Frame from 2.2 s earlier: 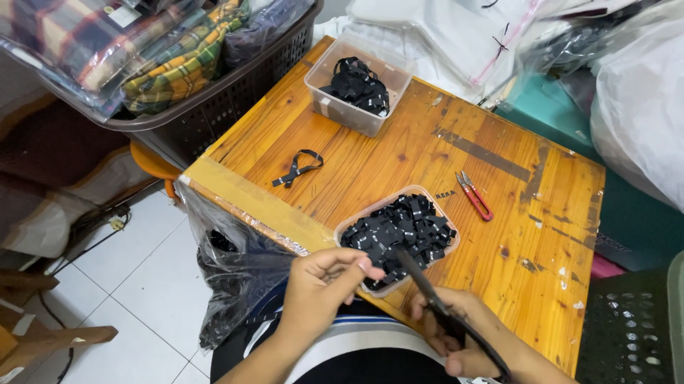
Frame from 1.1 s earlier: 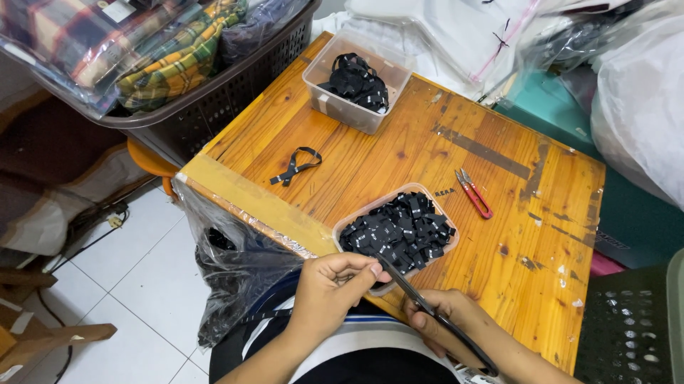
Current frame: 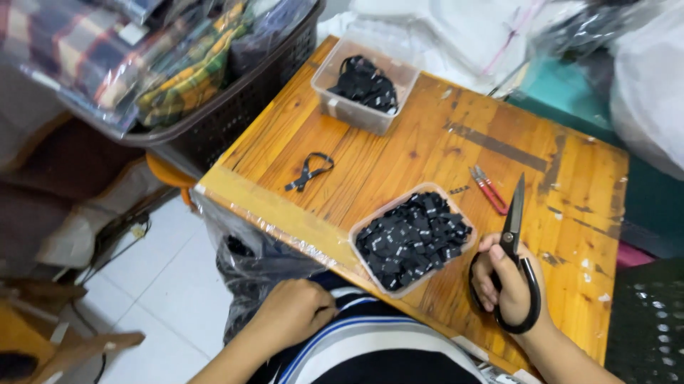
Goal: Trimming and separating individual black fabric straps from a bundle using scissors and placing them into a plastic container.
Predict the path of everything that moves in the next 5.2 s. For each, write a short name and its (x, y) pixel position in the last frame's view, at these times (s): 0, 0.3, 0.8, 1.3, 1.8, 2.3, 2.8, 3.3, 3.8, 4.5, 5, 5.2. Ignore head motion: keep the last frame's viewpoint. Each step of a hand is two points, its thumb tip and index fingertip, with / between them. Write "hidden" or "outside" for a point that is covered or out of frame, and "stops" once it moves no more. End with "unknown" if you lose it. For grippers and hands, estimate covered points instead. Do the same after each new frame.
large black scissors: (511, 247) (568, 224) (534, 203) (546, 200) (525, 226) (477, 235) (492, 240) (499, 232) (526, 229) (555, 219) (493, 284) (470, 295)
red thread snips: (488, 190) (488, 190) (488, 190) (501, 189) (413, 239) stops
long black label ribbon: hidden hidden hidden hidden hidden (402, 252) (430, 272) (436, 267) (373, 234) (367, 244) (388, 246) (386, 241)
left hand: (336, 311)/(330, 314) (377, 264)/(382, 253) (402, 269)/(382, 217) (410, 297)/(369, 221) (389, 270)/(353, 209) (397, 263)/(372, 195) (435, 288)/(433, 253) (422, 270)/(424, 269) (380, 239)/(381, 228) (374, 250)/(377, 243) (382, 257)/(389, 244) (371, 253)/(381, 240)
right hand: (492, 245)/(479, 252) (543, 207)/(537, 211) (496, 204)/(526, 199) (504, 206)/(529, 198) (481, 230)/(500, 219) (437, 261)/(443, 231) (448, 264)/(459, 235) (460, 256)/(470, 226) (484, 237)/(501, 220) (516, 217)/(545, 186) (506, 295)/(459, 282) (481, 322)/(433, 291)

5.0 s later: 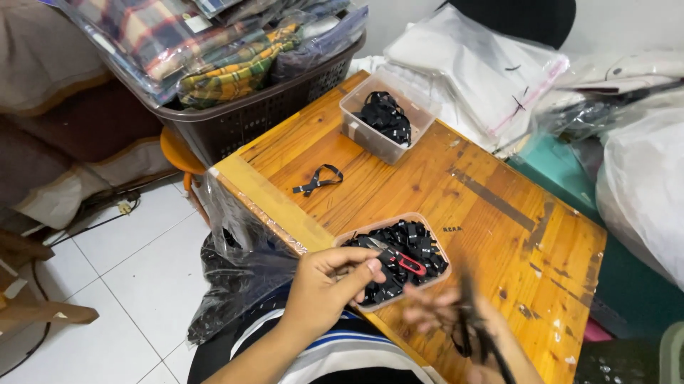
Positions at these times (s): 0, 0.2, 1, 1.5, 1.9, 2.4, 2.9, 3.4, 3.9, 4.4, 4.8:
large black scissors: (471, 315) (448, 321) (424, 316) (425, 317) (426, 316) (443, 309) (459, 294) (439, 320) (434, 319) (431, 320) (441, 311)
long black label ribbon: (383, 257) (382, 251) (377, 260) (379, 264) (378, 263) (411, 308) (421, 302) (377, 256) (380, 263) (381, 266) (390, 304)
left hand: (376, 266)/(383, 256) (367, 260)/(377, 250) (372, 263)/(381, 265) (378, 269)/(384, 271) (378, 267)/(385, 275) (412, 309)/(413, 320) (407, 310)/(414, 313) (368, 261)/(374, 262) (381, 272)/(388, 279) (382, 273)/(389, 281) (400, 305)/(405, 309)
right hand: (481, 326)/(440, 307) (455, 344)/(413, 314) (432, 322)/(396, 322) (425, 316)/(397, 325) (420, 322)/(401, 331) (412, 318)/(415, 309) (433, 300)/(435, 300) (428, 342)/(399, 310) (422, 329)/(397, 312) (412, 326)/(399, 322) (412, 332)/(408, 301)

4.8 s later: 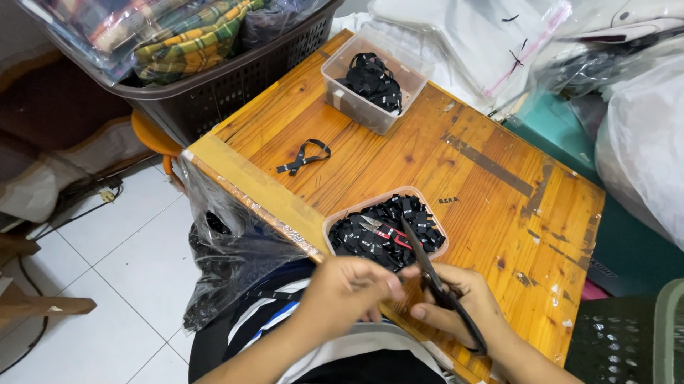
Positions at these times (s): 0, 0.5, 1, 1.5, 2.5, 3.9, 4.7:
large black scissors: (438, 286) (452, 283) (441, 281) (438, 296) (437, 295) (435, 296) (428, 289)
long black label ribbon: (385, 283) (413, 292) (413, 290) (375, 243) (371, 242) (374, 247) (401, 277)
left hand: (396, 284)/(401, 287) (413, 300)/(411, 307) (413, 302)/(415, 305) (371, 249)/(378, 247) (368, 244)/(382, 257) (376, 250)/(382, 261) (399, 287)/(403, 304)
right hand: (409, 309)/(404, 278) (425, 287)/(429, 293) (415, 289)/(418, 294) (426, 333)/(412, 298) (421, 316)/(418, 311) (407, 306)/(416, 315) (398, 294)/(405, 294)

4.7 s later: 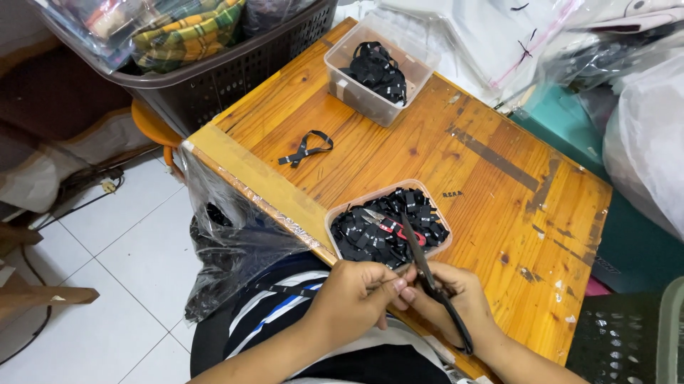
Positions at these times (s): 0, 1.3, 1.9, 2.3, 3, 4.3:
large black scissors: (431, 284) (431, 292) (431, 289) (431, 288) (431, 288) (456, 268)
long black label ribbon: (403, 272) (376, 236) (376, 238) (376, 238) (379, 240) (415, 277)
left hand: (402, 282)/(405, 300) (372, 243)/(381, 246) (375, 244)/(383, 252) (374, 242)/(383, 250) (376, 245)/(382, 252) (402, 283)/(406, 291)
right hand: (400, 289)/(407, 289) (416, 312)/(409, 296) (406, 296)/(418, 305) (406, 294)/(420, 308) (405, 294)/(416, 305) (430, 276)/(435, 277)

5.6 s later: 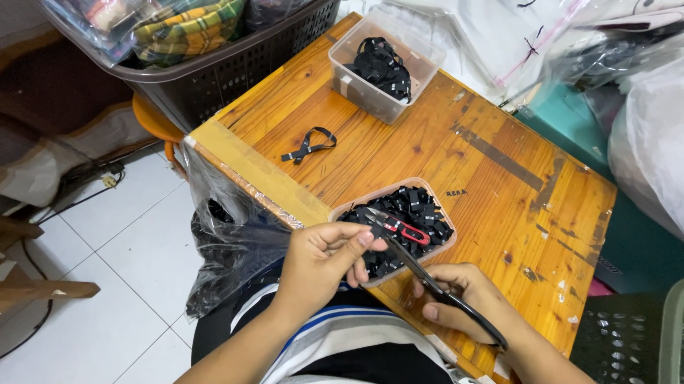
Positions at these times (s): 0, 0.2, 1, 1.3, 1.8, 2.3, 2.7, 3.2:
large black scissors: (436, 289) (436, 292) (433, 290) (433, 287) (436, 273) (432, 285) (451, 263) (435, 277)
long black label ribbon: (375, 231) (378, 234) (378, 237) (376, 235) (392, 261) (398, 281) (411, 267) (371, 221)
left hand: (368, 236)/(378, 234) (375, 238)/(385, 247) (379, 242)/(386, 252) (374, 238)/(384, 245) (390, 271)/(398, 252) (407, 287)/(406, 272) (399, 278)/(403, 283) (362, 230)/(368, 225)
right hand: (416, 309)/(419, 302) (415, 310)/(419, 305) (407, 297)/(421, 311) (407, 296)/(420, 308) (435, 305)/(408, 270) (404, 291)/(413, 293) (426, 268)/(426, 270) (427, 306)/(418, 289)

